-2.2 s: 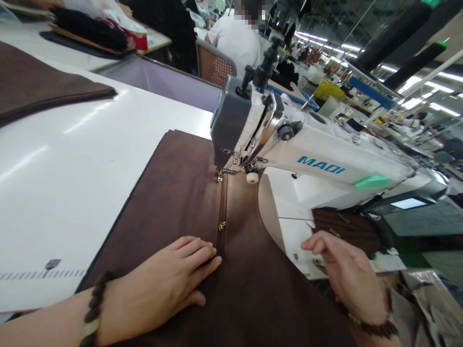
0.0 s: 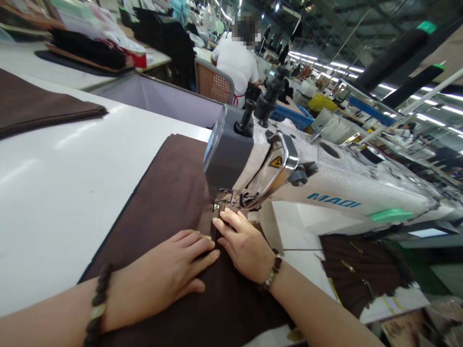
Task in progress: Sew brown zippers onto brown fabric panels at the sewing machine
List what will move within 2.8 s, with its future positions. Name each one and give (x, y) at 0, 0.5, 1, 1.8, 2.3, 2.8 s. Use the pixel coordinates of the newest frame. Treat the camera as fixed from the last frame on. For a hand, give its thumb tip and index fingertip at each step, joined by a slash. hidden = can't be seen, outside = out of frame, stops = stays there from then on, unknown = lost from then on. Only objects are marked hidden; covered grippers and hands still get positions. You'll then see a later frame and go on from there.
brown fabric panel with zipper: (199, 227) (199, 222) (196, 210) (198, 210) (198, 208) (195, 203)
left hand: (206, 282)/(219, 259) (209, 276)/(220, 254) (209, 254)/(221, 237) (217, 258)/(222, 231) (217, 257)/(222, 231) (215, 246)/(221, 227)
right hand: (219, 238)/(212, 221) (225, 236)/(220, 214) (224, 220)/(220, 209) (224, 216)/(225, 223) (226, 213)/(224, 217) (227, 208)/(223, 211)

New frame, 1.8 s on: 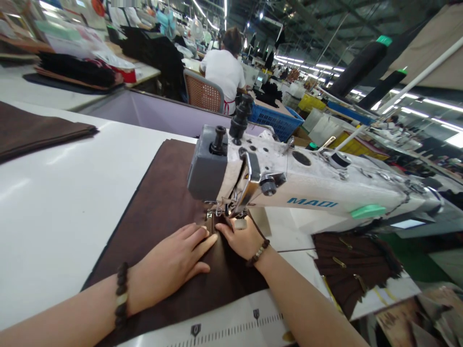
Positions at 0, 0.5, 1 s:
left hand: (211, 266)/(216, 239) (211, 265)/(216, 239) (210, 255)/(215, 235)
right hand: (217, 224)/(219, 230) (220, 221)/(218, 224) (221, 216)/(217, 219)

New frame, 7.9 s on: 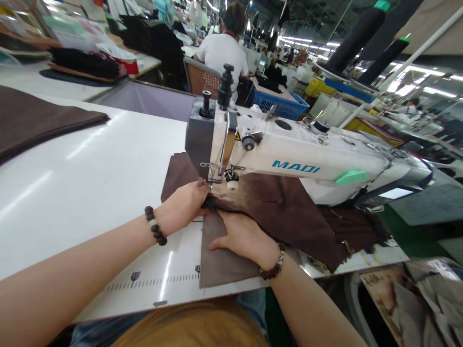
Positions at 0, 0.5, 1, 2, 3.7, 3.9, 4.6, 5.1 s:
brown fabric panel with zipper: (260, 200) (266, 200) (246, 208) (226, 226) (229, 214) stops
left hand: (207, 207)/(212, 197) (204, 194)/(210, 198) (209, 204)/(207, 211) (207, 220)/(207, 201) (214, 215)/(204, 199) stops

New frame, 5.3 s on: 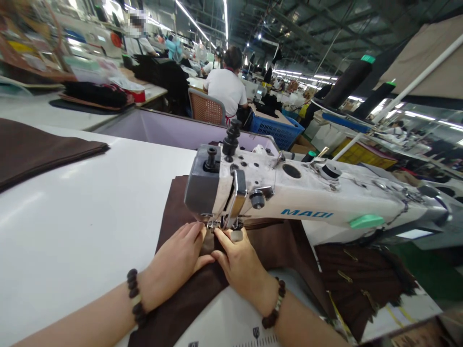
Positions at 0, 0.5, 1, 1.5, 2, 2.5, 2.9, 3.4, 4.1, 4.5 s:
brown fabric panel with zipper: (228, 253) (228, 254) (227, 255) (226, 255) (226, 254) (225, 254) (226, 250) (226, 250) (224, 251) (242, 267)
left hand: (216, 259)/(206, 237) (212, 259)/(206, 235) (212, 259)/(205, 234) (211, 261)/(206, 235) (210, 261)/(207, 235) (212, 259)/(206, 237) (212, 257)/(205, 235) (217, 253)/(206, 236) (213, 252)/(204, 234) (201, 239)/(202, 238)
right hand: (216, 251)/(212, 232) (217, 251)/(212, 230) (216, 250)/(213, 229) (213, 250)/(213, 229) (214, 251)/(213, 228) (214, 250)/(212, 229) (214, 248)/(212, 229) (213, 245)/(212, 229) (217, 242)/(220, 229) (226, 302)/(217, 279)

